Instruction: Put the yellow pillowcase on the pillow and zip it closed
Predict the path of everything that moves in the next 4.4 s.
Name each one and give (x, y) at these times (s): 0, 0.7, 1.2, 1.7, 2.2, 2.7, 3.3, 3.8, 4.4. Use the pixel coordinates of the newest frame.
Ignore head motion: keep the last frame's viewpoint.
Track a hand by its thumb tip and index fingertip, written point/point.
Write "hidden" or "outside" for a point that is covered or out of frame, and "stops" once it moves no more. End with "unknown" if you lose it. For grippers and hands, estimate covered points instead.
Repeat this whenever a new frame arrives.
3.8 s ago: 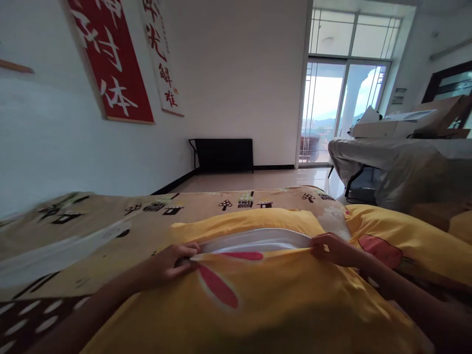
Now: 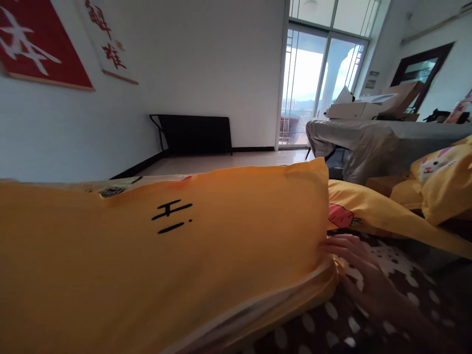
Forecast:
pillow in yellow bunny pillowcase: (173, 261) (194, 196) (207, 201) (203, 205) (208, 204) (204, 206) (207, 205) (207, 209) (204, 206)
right hand: (338, 269)/(323, 251) (302, 164)/(300, 161) (229, 237)/(220, 229) (193, 245)/(186, 248) (189, 251)/(176, 246) (164, 269)/(158, 269) (168, 265)/(173, 266) (174, 263)/(179, 269) (197, 248)/(197, 255)

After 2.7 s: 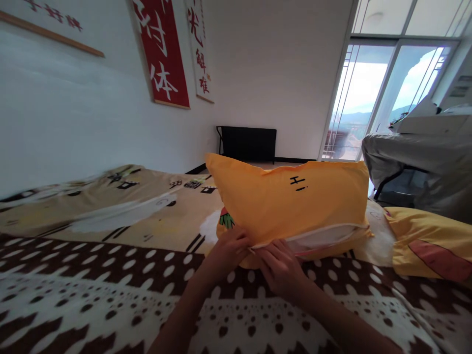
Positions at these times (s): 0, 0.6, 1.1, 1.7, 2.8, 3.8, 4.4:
pillow in yellow bunny pillowcase: (289, 208) (288, 208) (288, 211) (287, 208) (285, 206) (279, 206) (277, 208)
left hand: (252, 248)/(250, 252) (256, 251)/(251, 254) (258, 252)/(255, 254) (259, 246)/(251, 251) (316, 238)/(319, 236) (310, 230)/(311, 232) (309, 234)/(312, 233)
right hand: (262, 259)/(255, 257) (257, 256)/(258, 257) (263, 256)/(264, 263) (281, 247)/(281, 255) (325, 235)/(321, 238) (339, 227)/(339, 229) (355, 225)/(355, 229)

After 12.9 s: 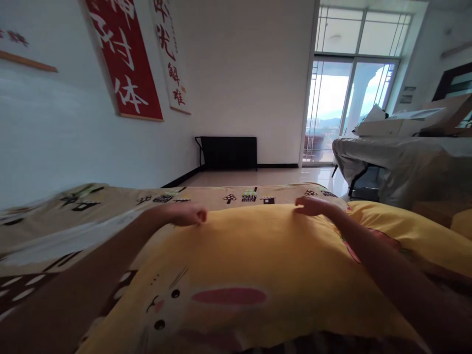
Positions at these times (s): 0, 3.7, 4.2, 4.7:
pillow in yellow bunny pillowcase: (254, 275) hidden (254, 263) (252, 245)

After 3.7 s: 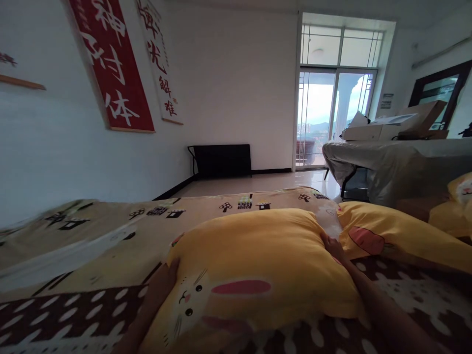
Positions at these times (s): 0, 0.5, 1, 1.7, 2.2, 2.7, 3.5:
pillow in yellow bunny pillowcase: hidden (253, 270) (250, 251) (252, 252) (251, 258) (250, 255) (253, 277)

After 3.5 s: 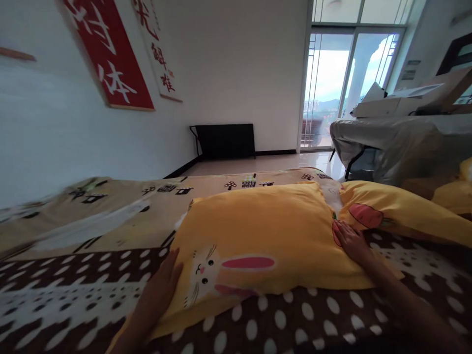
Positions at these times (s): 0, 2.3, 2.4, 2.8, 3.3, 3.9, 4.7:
pillow in yellow bunny pillowcase: (254, 244) (258, 212) stops
right hand: (338, 234)/(332, 224) (267, 192)/(264, 195) stops

